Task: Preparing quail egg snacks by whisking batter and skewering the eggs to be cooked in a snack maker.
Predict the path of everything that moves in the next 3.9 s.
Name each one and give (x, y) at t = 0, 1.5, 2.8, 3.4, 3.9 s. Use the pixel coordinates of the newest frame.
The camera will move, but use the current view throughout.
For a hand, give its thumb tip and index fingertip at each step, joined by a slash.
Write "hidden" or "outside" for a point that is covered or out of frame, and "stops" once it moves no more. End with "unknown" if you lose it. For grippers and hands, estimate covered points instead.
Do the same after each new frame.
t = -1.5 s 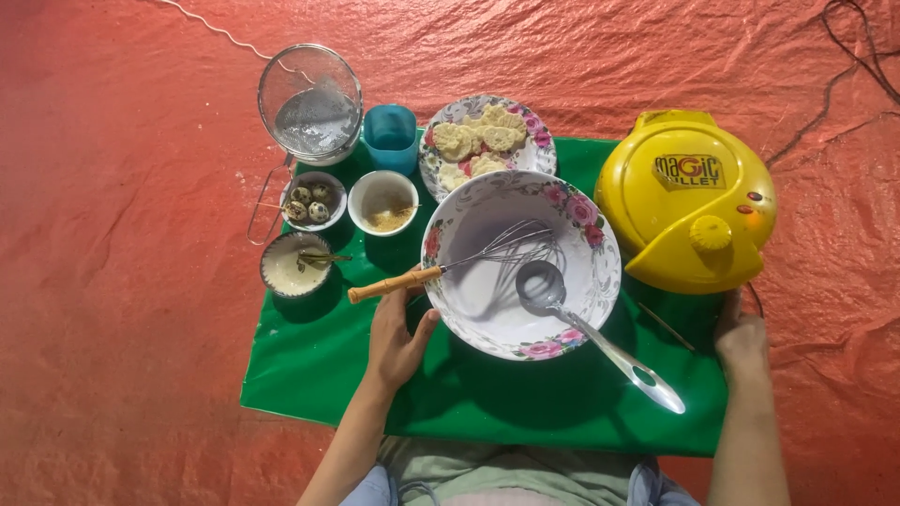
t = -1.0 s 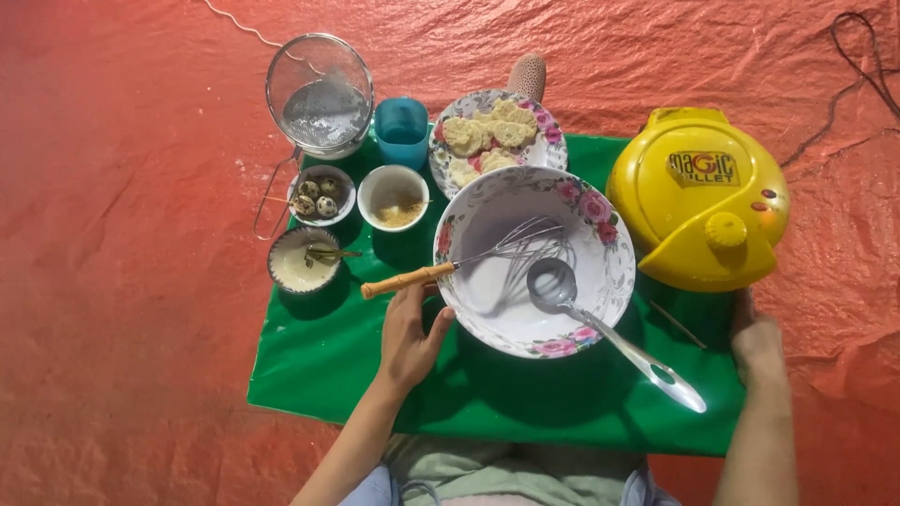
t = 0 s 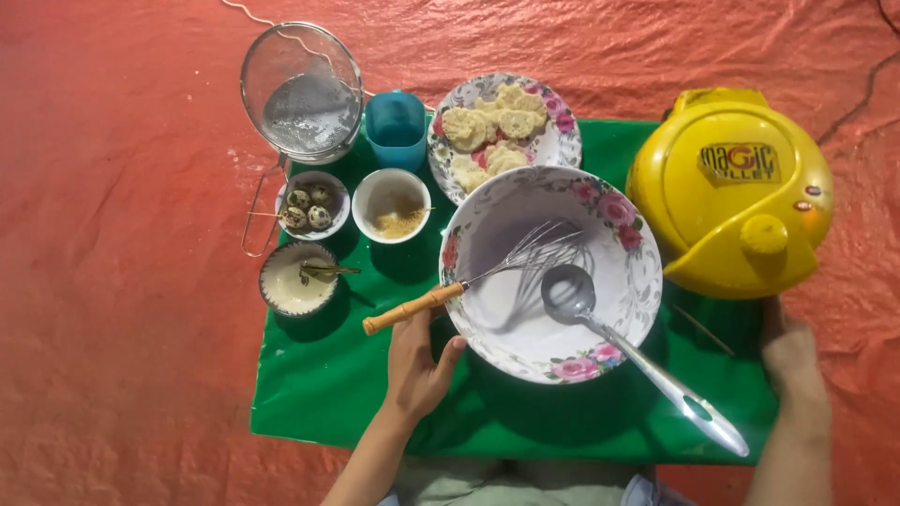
wire whisk with wooden handle: (471, 282) (471, 282) (442, 260) (428, 272) (441, 288)
metal ladle: (636, 357) (636, 357) (670, 314) (664, 315) (654, 294)
left hand: (467, 336)/(444, 289) (464, 332)/(447, 288) (379, 278)/(422, 263) (362, 291)/(404, 280) (376, 288)/(415, 279)
right hand: (773, 290)/(759, 342) (814, 328)/(819, 320) (691, 323)/(703, 319) (711, 326)/(700, 327) (700, 309)/(691, 303)

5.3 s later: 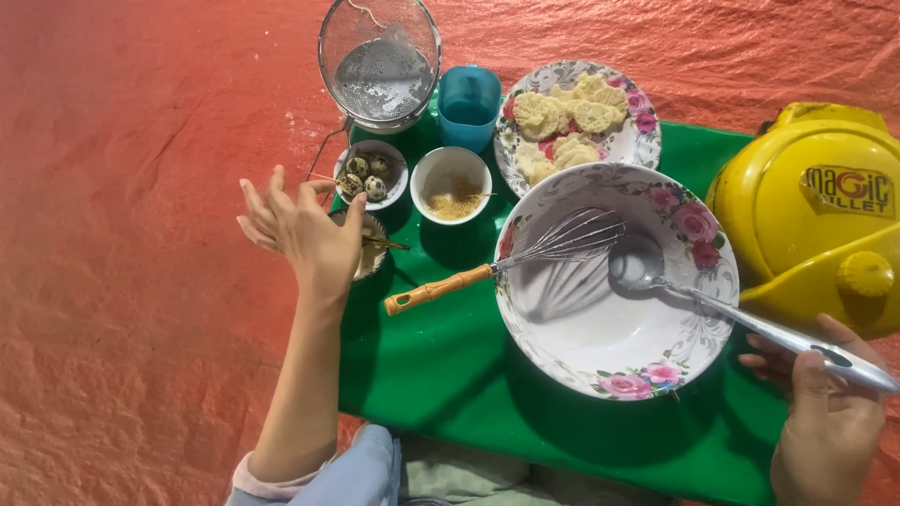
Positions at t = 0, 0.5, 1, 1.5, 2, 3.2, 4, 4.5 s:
speckled quail egg: (349, 184) (346, 182) (462, 232) (668, 321) (644, 315) (624, 303) (620, 303) (627, 306)
thin wooden toothpick: (323, 177) hidden hidden hidden (669, 307) (673, 311) (682, 312) (679, 319)
left hand: (365, 198)/(335, 197) (361, 188)/(334, 188) (506, 236)/(487, 226) (666, 344)/(663, 315) (639, 329)/(651, 307) (615, 310)/(637, 297) (607, 310)/(631, 294) (616, 317)/(639, 299)

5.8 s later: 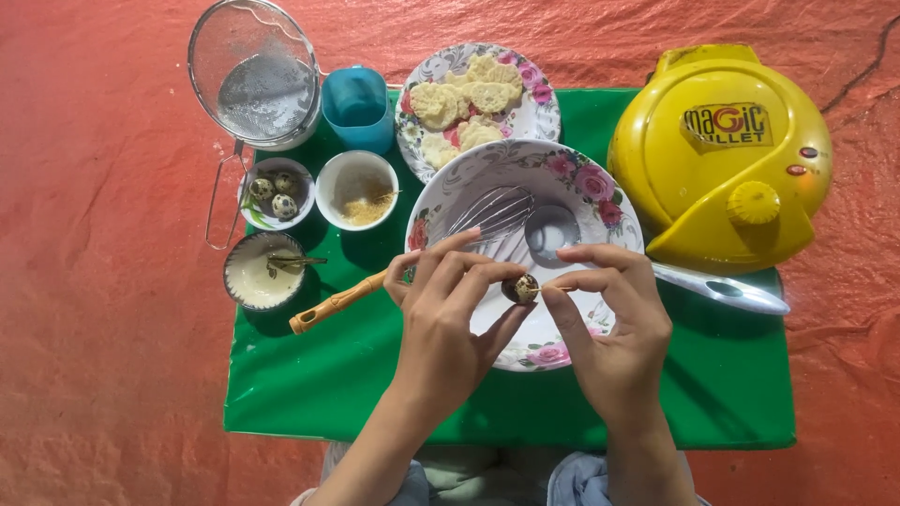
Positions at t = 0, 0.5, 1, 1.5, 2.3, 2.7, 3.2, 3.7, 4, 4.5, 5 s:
speckled quail egg: (520, 288) (517, 285) (517, 286) (519, 288) (517, 290) (509, 288) (504, 286) (504, 285) (505, 285) (497, 276) (501, 278)
left hand: (526, 307)/(522, 271) (519, 298)/(521, 273) (517, 298)/(520, 274) (518, 300)/(524, 275) (515, 301)/(520, 280) (508, 300)/(512, 276) (506, 299)/(507, 280) (507, 297)/(511, 279) (503, 298)/(511, 279) (500, 292)/(503, 271) (503, 296)/(500, 275)
right hand: (541, 296)/(554, 289) (544, 297)/(556, 295) (548, 301)/(558, 302) (552, 301)/(562, 304) (554, 306)/(562, 310) (570, 301)/(582, 307) (540, 314)/(548, 318) (537, 314)/(546, 317) (535, 312)/(544, 316) (542, 312)/(552, 316) (546, 315)/(556, 319)

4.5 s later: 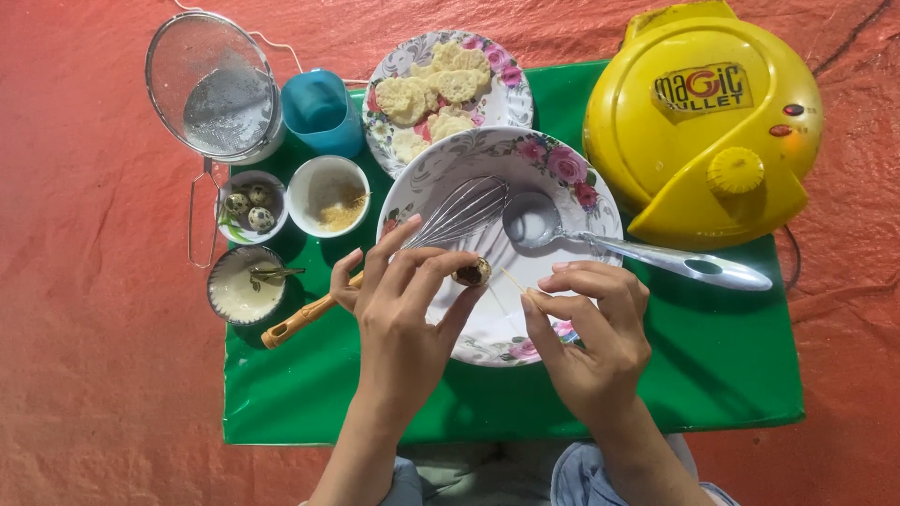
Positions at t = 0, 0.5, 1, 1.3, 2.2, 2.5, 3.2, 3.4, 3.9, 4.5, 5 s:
speckled quail egg: (472, 270) (477, 271) (486, 275) (488, 278) (491, 280) (481, 272) (475, 271) (470, 268) (481, 273) (485, 278) (474, 284)
thin wooden toothpick: (515, 281) (519, 287) (514, 284) (503, 285) (511, 291) (520, 290) (497, 288) (504, 293) (484, 313) (495, 306) (491, 300)
left hand: (479, 286)/(477, 264) (481, 289)/(474, 269) (492, 293)/(481, 276) (496, 296)/(486, 279) (500, 304)/(487, 278) (489, 296)/(476, 276) (487, 292)/(470, 270) (483, 290)/(466, 265) (492, 294)/(476, 274) (496, 300)/(479, 280) (482, 301)/(469, 284)
right hand: (522, 302)/(531, 306) (527, 305)/(535, 308) (516, 309)/(527, 321) (505, 314)/(509, 320) (511, 316)/(516, 331) (518, 308)/(525, 318) (501, 318)/(499, 315) (510, 312)/(509, 309) (489, 325)/(493, 334) (497, 317)/(503, 326) (525, 303)/(535, 317)

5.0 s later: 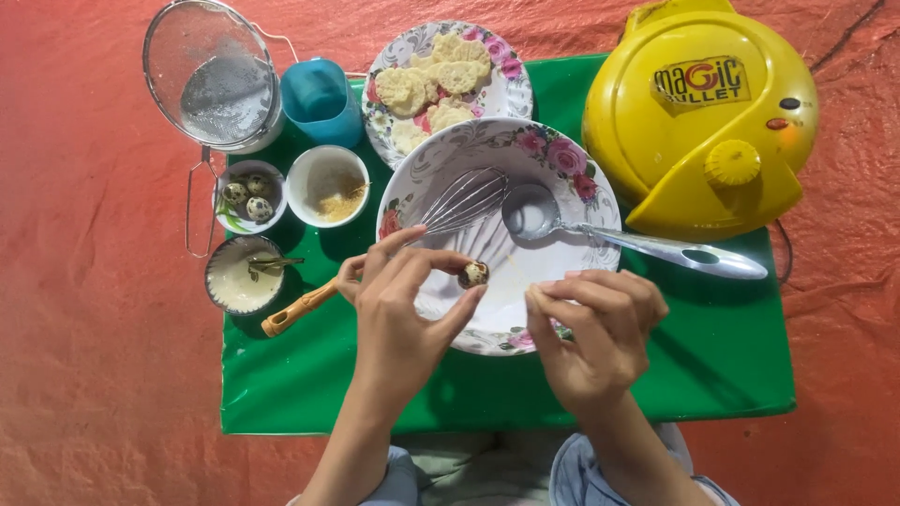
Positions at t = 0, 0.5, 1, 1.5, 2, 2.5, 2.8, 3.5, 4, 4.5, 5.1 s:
speckled quail egg: (474, 274) (455, 266) (467, 252) (490, 270) (460, 267) (460, 266) (457, 263) (456, 262) (477, 268) (485, 276) (469, 268)
thin wooden toothpick: (490, 289) (486, 282) (482, 275) (511, 293) (510, 287) (509, 280) (502, 267) (498, 277) (494, 288) (506, 291) (494, 298)
left hand: (482, 291)/(469, 274) (465, 289)/(453, 259) (472, 276)/(462, 250) (497, 296)/(486, 270) (471, 290)/(457, 262) (470, 280)/(456, 245) (472, 276)/(455, 248) (471, 274)/(449, 246) (496, 281)/(470, 255) (494, 292)/(481, 262) (484, 295)/(461, 265)
right hand: (525, 292)/(535, 306) (529, 290)/(535, 286) (494, 301)/(494, 308) (520, 309)/(519, 318) (553, 295)/(562, 306) (522, 294)/(527, 295) (520, 263)/(522, 265) (491, 310)/(507, 312) (484, 297)/(498, 319) (519, 305)/(510, 312) (537, 297)/(541, 307)

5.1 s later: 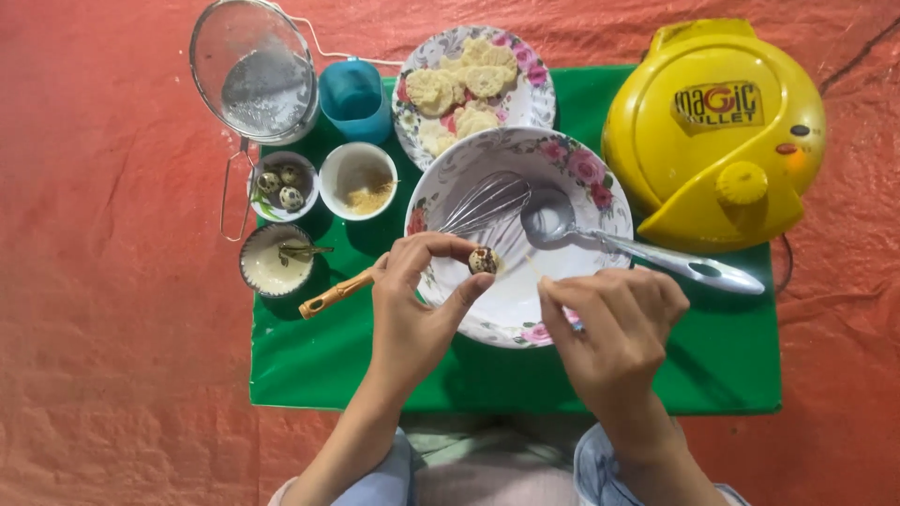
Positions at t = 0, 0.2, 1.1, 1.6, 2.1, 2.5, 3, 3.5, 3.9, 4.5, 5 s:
speckled quail egg: (484, 261) (486, 262) (502, 274) (504, 276) (495, 272) (500, 275) (480, 266) (485, 264) (498, 269) stops
thin wooden toothpick: (505, 289) (501, 291) (517, 288) (517, 290) (520, 286) (519, 287) (519, 285) (518, 283) (518, 282) (533, 268) (532, 265)
left hand: (496, 286)/(477, 258) (499, 287)/(476, 255) (515, 290)/(496, 268) (502, 284)/(496, 272) (507, 295)/(494, 263) (512, 294)/(497, 268) (488, 281)/(479, 253) (492, 285)/(479, 250) (505, 289)/(494, 261) (511, 283)/(465, 254) (514, 282)/(462, 253)
right hand: (543, 290)/(547, 299) (513, 314)/(512, 316) (530, 307)/(523, 298) (531, 308)/(518, 300) (535, 301)/(538, 306) (525, 310)/(520, 311) (543, 269)/(548, 272) (526, 293)/(530, 297) (524, 299)/(519, 310) (556, 292)/(560, 297) (558, 284)/(560, 293)

